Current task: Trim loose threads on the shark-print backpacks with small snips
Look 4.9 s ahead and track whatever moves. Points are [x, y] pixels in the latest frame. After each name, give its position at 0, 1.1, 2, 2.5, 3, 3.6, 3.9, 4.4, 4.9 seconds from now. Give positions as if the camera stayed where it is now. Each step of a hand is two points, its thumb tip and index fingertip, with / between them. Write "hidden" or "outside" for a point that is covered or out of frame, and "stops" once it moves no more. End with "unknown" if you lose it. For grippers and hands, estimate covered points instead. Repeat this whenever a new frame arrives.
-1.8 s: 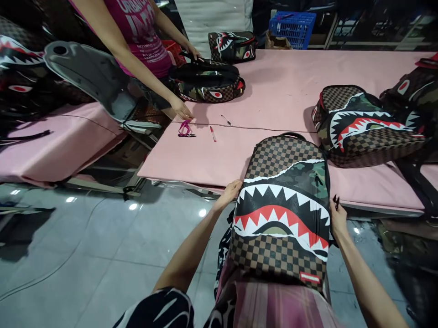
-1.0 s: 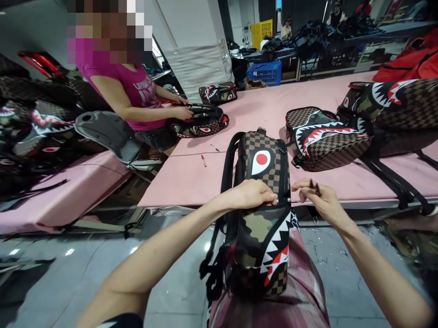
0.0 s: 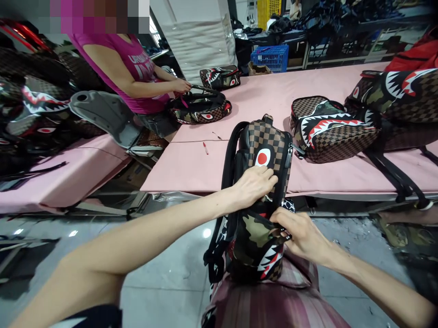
checkered and camo shark-print backpack: [259, 199] [252, 188] [230, 195] [230, 208] [266, 181] [259, 187] [262, 189] [265, 182] [262, 204]
small black thread snips: [286, 235] hidden [286, 201] [278, 197] hidden hidden hidden hidden [283, 214]
left hand: [266, 186]/[269, 185] [239, 231]/[243, 236] [215, 192]/[204, 176] unknown
right hand: [282, 229]/[271, 230] [261, 238]/[260, 240] [275, 190]/[270, 186] [270, 196]/[264, 190] [263, 215]/[250, 207] [284, 193]/[273, 188] [266, 209]/[271, 196] [267, 213]/[270, 203] [276, 208]/[274, 211]

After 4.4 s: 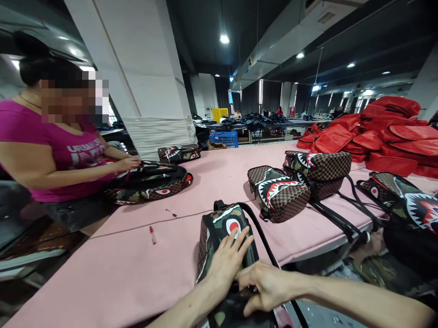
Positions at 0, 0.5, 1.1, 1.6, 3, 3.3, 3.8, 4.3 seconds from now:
checkered and camo shark-print backpack: [234, 272] [235, 310] [232, 305] [231, 296] [191, 320] [195, 323] [235, 291] [239, 288]
small black thread snips: hidden [261, 315] hidden hidden hidden hidden outside [252, 324]
left hand: [235, 256]/[252, 237] outside/[222, 312] outside outside outside outside [219, 316]/[211, 312] [217, 298]/[221, 299]
right hand: [243, 324]/[245, 302] [252, 309]/[250, 316] outside [262, 322]/outside outside outside [267, 315]/outside [249, 318]/[239, 310]

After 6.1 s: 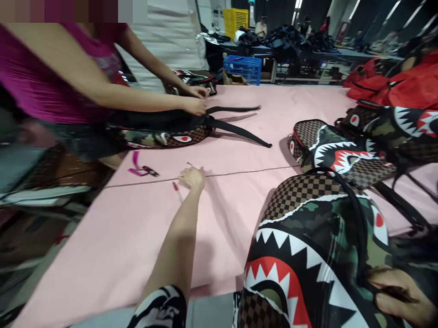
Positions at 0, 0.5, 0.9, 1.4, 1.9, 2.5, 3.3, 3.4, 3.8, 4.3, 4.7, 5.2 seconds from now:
checkered and camo shark-print backpack: [315, 260] [345, 313] outside [380, 314] [368, 304] [354, 296] [354, 299] [353, 298] [352, 299] [353, 297] [353, 299] [356, 299]
small black thread snips: [397, 294] [433, 311] outside outside outside outside [432, 289] [429, 287] [428, 285] outside outside outside
clear pen with black tip: [192, 166] [282, 195] hidden outside outside outside outside outside outside outside outside outside
left hand: [203, 169]/[196, 172] [260, 212]/[260, 214] outside outside outside outside outside outside outside outside outside outside
right hand: [365, 291]/[372, 310] [399, 298]/[367, 274] outside outside outside/[431, 279] [419, 289]/[425, 294] [411, 287]/[414, 287] [408, 286]/[412, 287] [407, 284]/[411, 286] [412, 279]/[417, 282] [423, 315]/[422, 311] [420, 306]/[420, 305]

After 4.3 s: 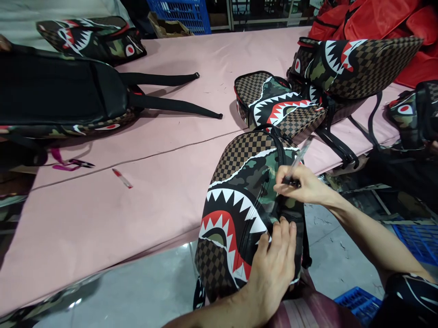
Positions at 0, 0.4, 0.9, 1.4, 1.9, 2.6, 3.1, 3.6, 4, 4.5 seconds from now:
small black thread snips: [294, 183] [294, 206] [295, 203] [299, 209] [299, 214] [299, 204] [300, 211] [300, 213] [299, 209] [299, 208]
clear pen with black tip: [297, 161] [299, 183] [301, 183] [305, 195] [310, 202] [310, 195] [308, 198] [308, 199] [308, 196] [307, 196]
right hand: [275, 190]/[280, 191] [274, 210]/[279, 208] [276, 206]/[281, 206] [278, 207]/[281, 210] [279, 211]/[282, 213] [280, 205]/[284, 207] [279, 208]/[281, 210] [278, 210]/[281, 212] [279, 208]/[281, 210] [279, 207]/[282, 209]

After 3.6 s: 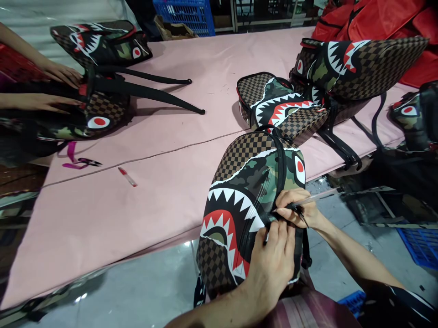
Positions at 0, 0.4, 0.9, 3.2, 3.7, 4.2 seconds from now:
checkered and camo shark-print backpack: [252, 214] [252, 213] [252, 213] [256, 221] [226, 173] [243, 186]
small black thread snips: [299, 212] [298, 208] [298, 208] [315, 180] [358, 137] [375, 160]
clear pen with black tip: [309, 200] [309, 197] [308, 196] [116, 172] stops
left hand: [287, 241]/[291, 224] [286, 240]/[291, 224] [286, 240]/[291, 223] [210, 179]/[221, 184] [112, 199]/[141, 173] [24, 187]/[95, 143]
right hand: [278, 210]/[281, 211] [278, 207]/[280, 209] [278, 206]/[281, 208] [302, 178]/[298, 176] [342, 132]/[320, 122] [355, 152]/[354, 119]

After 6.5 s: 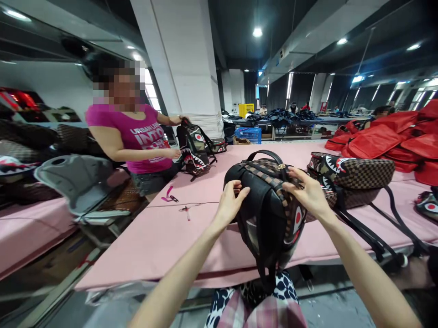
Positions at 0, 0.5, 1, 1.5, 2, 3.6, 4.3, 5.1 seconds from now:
checkered and camo shark-print backpack: [266, 214] [254, 216] [270, 217] [262, 230] [270, 223] [269, 225] [272, 230] [266, 235]
small black thread snips: [304, 189] [290, 172] [301, 174] hidden hidden [329, 209] [326, 218] [306, 177]
left hand: [248, 186]/[243, 183] [273, 218]/[273, 216] [239, 214]/[239, 209] [253, 228]/[262, 230] [290, 243]/[283, 244] unknown
right hand: [282, 183]/[284, 168] [284, 172]/[281, 171] [292, 174]/[288, 171] [263, 173]/[250, 165] [276, 169]/[269, 165] [320, 205]/[318, 206] [325, 209]/[317, 207] [284, 176]/[277, 174]

